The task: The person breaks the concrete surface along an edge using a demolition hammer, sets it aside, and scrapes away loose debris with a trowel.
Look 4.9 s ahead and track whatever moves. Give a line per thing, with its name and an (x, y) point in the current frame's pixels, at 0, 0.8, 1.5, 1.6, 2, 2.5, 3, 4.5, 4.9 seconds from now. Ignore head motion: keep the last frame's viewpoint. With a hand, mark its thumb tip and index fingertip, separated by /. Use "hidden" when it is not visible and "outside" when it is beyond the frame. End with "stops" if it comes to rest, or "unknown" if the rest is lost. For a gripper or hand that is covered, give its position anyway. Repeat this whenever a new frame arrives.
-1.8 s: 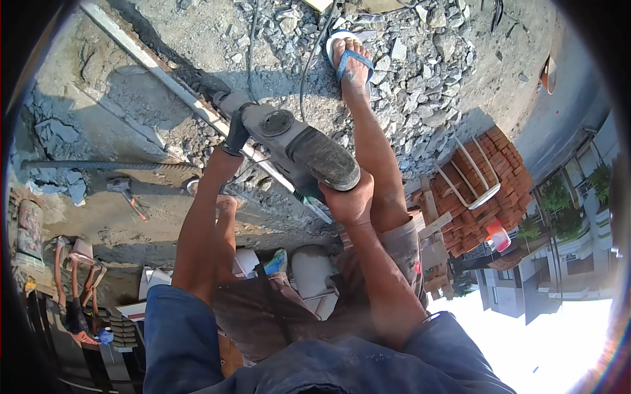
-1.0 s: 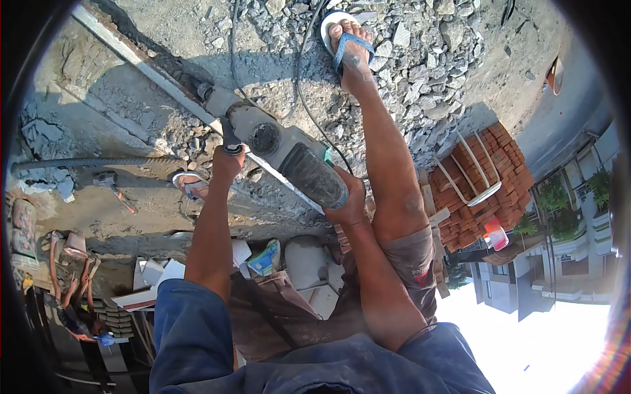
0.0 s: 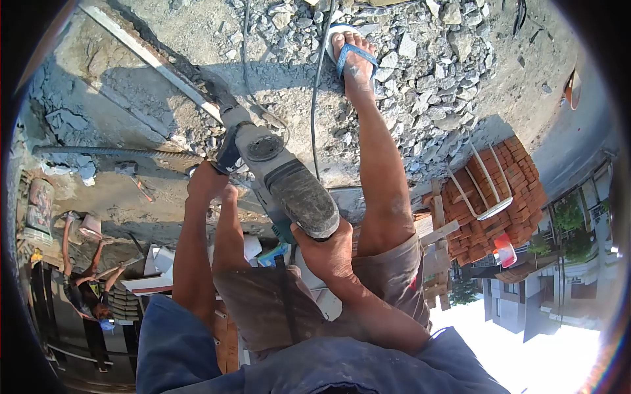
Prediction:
grey and teal demolition hammer: (273, 167) (271, 181) (294, 181) (303, 178) (382, 34) outside (428, 8) (397, 52) hidden
long metal rail: (210, 108) (210, 108) (210, 108) (210, 108) (210, 108) (210, 108) (210, 108) (245, 127) (241, 127)
left hand: (224, 172)/(216, 171) (224, 172)/(216, 168) (233, 180)/(222, 177) (231, 181)/(218, 179) (225, 38)/(209, 25) outside (330, 70)/(323, 55) (260, 162)/(259, 155) (263, 159)/(262, 150)
right hand: (294, 223)/(300, 208) (287, 224)/(297, 215) (321, 231)/(327, 230) (340, 234)/(348, 230) (432, 105)/(439, 103) (437, 33)/(445, 35) (419, 44)/(434, 43) (264, 171)/(275, 155) (265, 167)/(276, 153)

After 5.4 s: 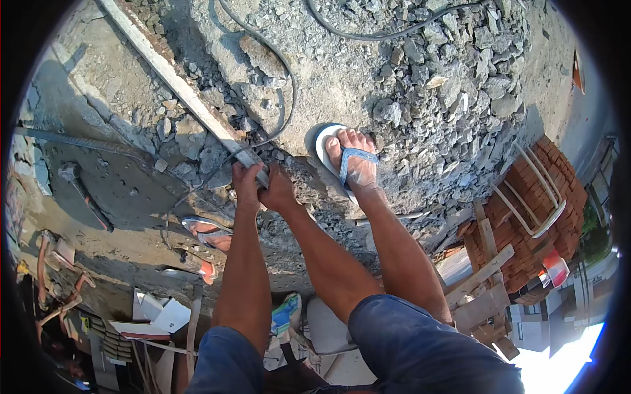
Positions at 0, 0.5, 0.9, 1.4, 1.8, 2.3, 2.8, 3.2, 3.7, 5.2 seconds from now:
long metal rail: (209, 120) (204, 136) (208, 131) (195, 143) (202, 121) (210, 124) (201, 119) (203, 133) (206, 121) (80, 98)
left hand: (260, 161)/(252, 155) (262, 173)/(252, 168) (262, 181)/(250, 174) (264, 190)/(251, 179) (266, 168)/(255, 156) (265, 167)/(253, 154) (264, 169)/(252, 158) (263, 181)/(251, 170) (263, 166)/(255, 157) outside
right hand: (257, 188)/(272, 161) (257, 196)/(267, 181) (255, 187)/(267, 174) (248, 208)/(269, 179) (258, 188)/(269, 174) (260, 193)/(270, 173) (255, 195)/(271, 170) (254, 203)/(266, 185) (258, 185)/(269, 170) (548, 352)/(577, 302)

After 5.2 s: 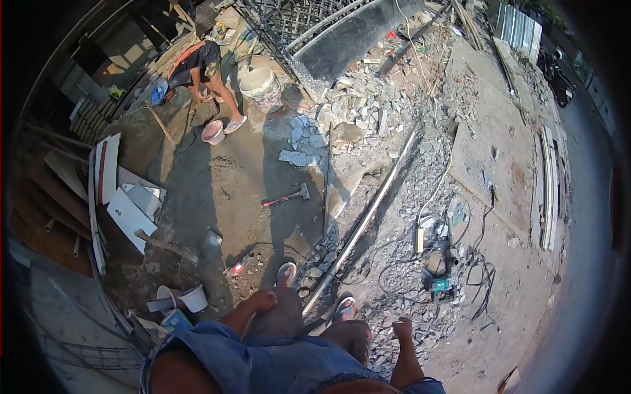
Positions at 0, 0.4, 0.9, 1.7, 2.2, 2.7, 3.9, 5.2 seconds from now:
long metal rail: (364, 225) (364, 225) (364, 225) (364, 225) (364, 225) (364, 225) (364, 225) (349, 277)
left hand: (276, 301)/(275, 297) (326, 268)/(329, 259) (355, 280)/(358, 273) (376, 302)/(374, 307) (389, 323)/(391, 326) (376, 344)/(365, 353) (283, 336)/(285, 338) (312, 298)/(310, 299)
right hand: (392, 321)/(399, 317) (396, 333)/(402, 328) outside (452, 328)/(454, 324) (454, 337)/(453, 335) (450, 365)/(447, 364) (357, 317)/(357, 319) (328, 292)/(323, 294)

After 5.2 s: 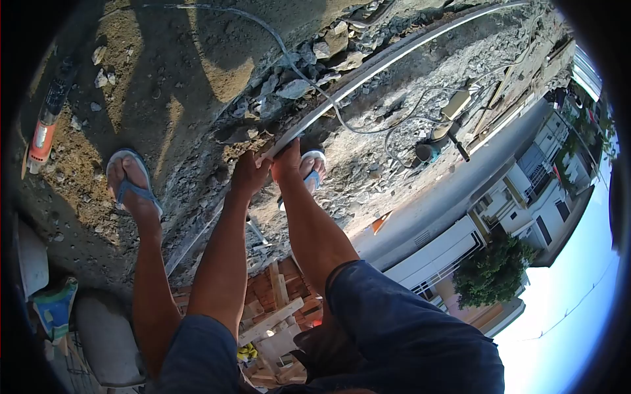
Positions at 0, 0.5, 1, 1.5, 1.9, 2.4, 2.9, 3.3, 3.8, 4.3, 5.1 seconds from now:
grey and teal demolition hammer: (434, 148) (434, 148) (434, 148) (434, 148) (434, 148) (434, 148) (434, 148) (434, 148) (434, 148) (433, 150) (481, 218)
long metal rail: (337, 97) (351, 103) (346, 106) (330, 98) (402, 43) stops
left hand: (267, 152)/(252, 146) (282, 159)/(267, 164) (280, 157)/(266, 161) (270, 153)/(262, 146) (142, 271)/(144, 258) outside (439, 282)/(423, 274) (469, 257)/(458, 251) (446, 264)/(442, 260) (446, 265)/(442, 262) (459, 238)/(458, 231)
right hand: (300, 133)/(279, 129) (308, 145)/(288, 143) (308, 144)/(288, 141) (294, 138)/(278, 143) (371, 268)/(357, 264) (402, 299)/(393, 296) (418, 275)/(413, 275) (437, 230)/(432, 229) (415, 170)/(408, 167) (421, 162)/(418, 159) (466, 229)/(466, 222)

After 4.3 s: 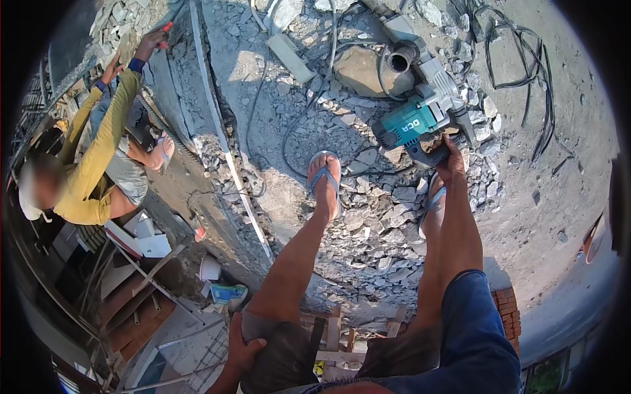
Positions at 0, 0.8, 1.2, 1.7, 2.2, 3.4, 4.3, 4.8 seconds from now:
grey and teal demolition hammer: (426, 100) (500, 275) (517, 299) (471, 144) hidden hidden outside outside
left hand: (265, 337)/(254, 321) (278, 307)/(270, 289) (412, 204)/(383, 156) (412, 147)/(404, 135) (270, 224)/(279, 222) outside (167, 19)/(167, 27) (165, 19)/(165, 28)
right hand: (446, 134)/(442, 134) (495, 319)/(518, 282) (483, 321)/(507, 282) (462, 279)/(495, 223) unknown

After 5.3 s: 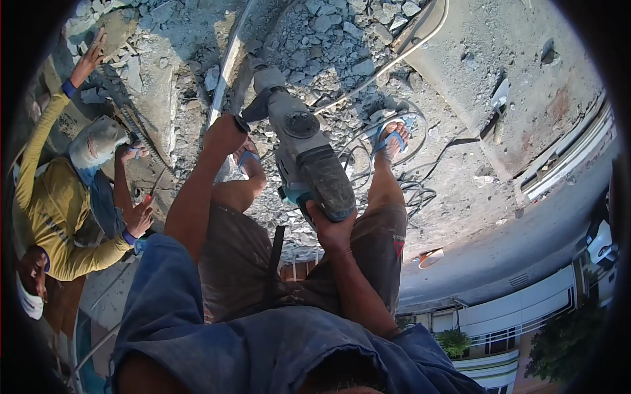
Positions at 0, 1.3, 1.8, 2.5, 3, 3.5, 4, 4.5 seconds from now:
grey and teal demolition hammer: (300, 143) (315, 125) (306, 175) (281, 145) (318, 139) (321, 154) (305, 162) (296, 195)
left hand: (242, 125)/(236, 126) (250, 111)/(239, 109) (248, 153)/(240, 150) (229, 129)/(226, 127) (256, 132)/(249, 128) (264, 146)/(253, 147) (252, 141)/(242, 140) (254, 178)/(243, 179)
right hand: (309, 200)/(317, 191) (330, 166)/(342, 164) (310, 263)/(319, 261) (281, 211)/(289, 209) (332, 195)/(342, 179) (342, 214)/(348, 201) (308, 236)/(317, 221) (310, 263)/(315, 250)

